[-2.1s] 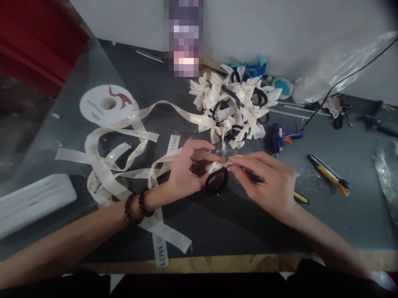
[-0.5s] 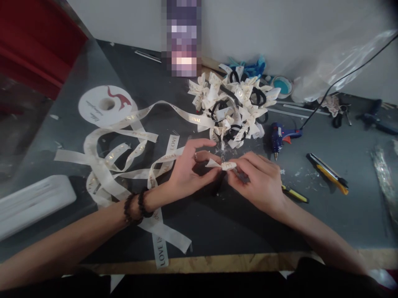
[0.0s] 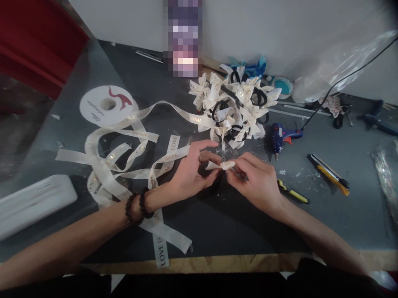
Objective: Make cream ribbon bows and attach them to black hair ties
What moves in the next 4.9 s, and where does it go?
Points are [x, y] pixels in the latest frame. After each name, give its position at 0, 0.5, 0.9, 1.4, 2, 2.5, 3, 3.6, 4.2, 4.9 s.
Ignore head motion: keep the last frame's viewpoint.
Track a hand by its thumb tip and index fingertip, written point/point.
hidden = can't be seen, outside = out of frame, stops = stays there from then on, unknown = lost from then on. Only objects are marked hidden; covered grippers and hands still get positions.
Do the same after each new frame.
cream ribbon bow on black hair tie: [221, 169] [221, 169] [221, 170] [220, 172] [221, 166] [219, 164] [228, 154] [245, 118] hidden hidden
cut strip of printed cream ribbon: [157, 222] [157, 222] [157, 222] [157, 222] [157, 222] [157, 222] [157, 222] [156, 208] [161, 215] [179, 199]
left hand: [219, 171]/[215, 146] [219, 172]/[215, 164] [219, 169]/[218, 165] [219, 173]/[215, 169] [222, 163]/[206, 151] [217, 157]/[204, 146] [196, 141]/[201, 140] [176, 155]/[179, 156] [187, 179]/[185, 183] [214, 167]/[207, 159]
right hand: [231, 166]/[228, 169] [229, 166]/[227, 169] [231, 167]/[227, 168] [230, 170]/[225, 170] [228, 169]/[228, 172] [225, 171]/[222, 170] [240, 158]/[236, 159] [270, 101]/[263, 101] [222, 165]/[220, 169] [221, 156]/[223, 170]

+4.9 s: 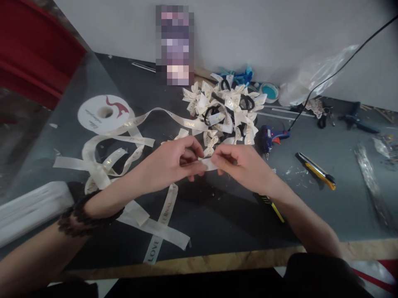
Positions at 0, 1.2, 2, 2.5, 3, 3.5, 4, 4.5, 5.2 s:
cut strip of printed cream ribbon: [172, 195] [212, 147] [190, 145] [187, 149] [200, 161] [200, 165] [200, 167] [205, 166] [212, 169]
left hand: [206, 167]/[199, 160] [162, 121]/[158, 133] [165, 139]/[165, 134] [151, 136]/[149, 141] [203, 166]/[203, 161] [200, 170]/[194, 169] [192, 170]/[191, 176] [185, 168]/[183, 177] [182, 172]/[179, 180]
right hand: [212, 157]/[215, 170] [280, 144]/[277, 147] [212, 153]/[204, 147] [214, 155]/[206, 151] [205, 163]/[203, 166] [205, 165]/[206, 169] [207, 168]/[208, 174] [223, 166]/[224, 172] [239, 168]/[243, 173]

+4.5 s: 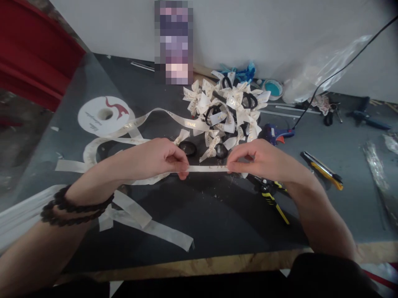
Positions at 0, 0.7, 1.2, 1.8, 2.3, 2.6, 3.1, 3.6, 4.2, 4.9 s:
cut strip of printed cream ribbon: [207, 169] [214, 172] [212, 173] [210, 173] [210, 172] [212, 172] [192, 186] [193, 181] [212, 176] [225, 160]
left hand: [187, 170]/[185, 179] [184, 174]/[181, 183] [172, 182]/[169, 189] [156, 177]/[154, 191] [164, 176]/[158, 179] [168, 178]/[158, 179] [174, 190]/[170, 194] [174, 184]/[172, 186] [198, 180]/[194, 187] [180, 174]/[178, 183]
right hand: [226, 168]/[227, 174] [243, 169]/[247, 175] [247, 169]/[249, 174] [248, 170]/[250, 173] [251, 169]/[253, 172] [254, 172]/[254, 172] [190, 191]/[189, 189] [198, 182]/[198, 185] [208, 181]/[205, 187] [230, 161]/[230, 166]

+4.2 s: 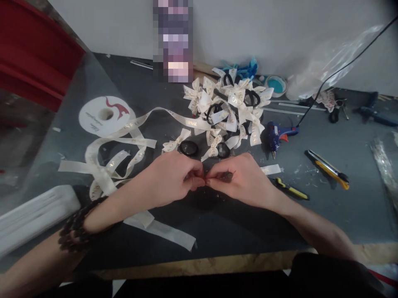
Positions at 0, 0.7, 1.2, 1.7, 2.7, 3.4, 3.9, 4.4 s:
cut strip of printed cream ribbon: [215, 176] [227, 160] [225, 169] [221, 172] [234, 165] [192, 181] [157, 194] [165, 186]
yellow and black snips: [277, 183] [277, 183] [277, 183] [277, 183] [277, 183] [277, 183] [277, 183] [260, 215]
left hand: [200, 180]/[196, 187] [181, 175]/[180, 184] [171, 167]/[170, 178] unknown
right hand: [210, 181]/[207, 187] [232, 161]/[233, 165] [229, 165]/[230, 171] [226, 167]/[228, 173] [241, 169]/[235, 161] [276, 194]/[277, 174] [275, 207]/[280, 182] [287, 259]/[246, 216]

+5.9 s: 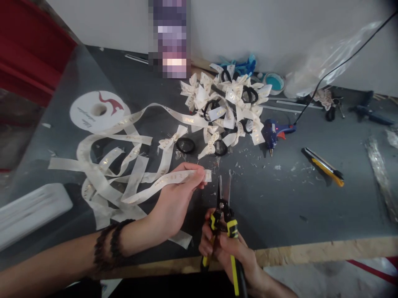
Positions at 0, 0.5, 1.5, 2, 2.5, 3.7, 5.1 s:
cut strip of printed cream ribbon: [151, 190] [153, 191] [152, 195] [152, 195] [153, 196] [148, 182] [155, 167]
yellow and black snips: [223, 215] [222, 221] [221, 216] [220, 216] [220, 215] [219, 231] [242, 210]
left hand: [206, 171]/[201, 175] [211, 175]/[204, 185] [213, 181]/[204, 190] [213, 182]/[203, 190] [212, 184]/[204, 190] [201, 166]/[197, 174] [194, 156]/[206, 166]
right hand: [223, 240]/[208, 220] [221, 250]/[207, 219] [212, 243]/[210, 213] [211, 242]/[207, 213] [211, 240]/[207, 216] [231, 262]/[204, 238] [247, 230]/[226, 207]

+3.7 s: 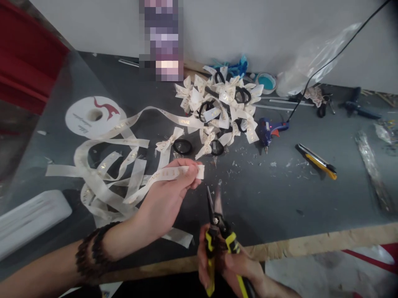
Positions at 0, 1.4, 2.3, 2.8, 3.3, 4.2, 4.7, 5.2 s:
cut strip of printed cream ribbon: [148, 184] [154, 169] [155, 181] [159, 184] [160, 171] [167, 171] [144, 173] hidden
yellow and black snips: [219, 228] [240, 206] [249, 208] [242, 215] [240, 211] [273, 187] [220, 192] [262, 180]
left hand: [199, 166]/[195, 174] [192, 157]/[203, 166] [206, 176]/[213, 181] [215, 183]/[208, 193] [197, 169]/[205, 173] [184, 165]/[200, 179] [140, 184]/[169, 201] unknown
right hand: [231, 257]/[205, 236] [245, 225]/[225, 204] [258, 218]/[251, 188] [250, 221]/[242, 192] [248, 219]/[236, 199] [265, 193]/[270, 176] [217, 201]/[212, 182] [252, 185]/[258, 167]

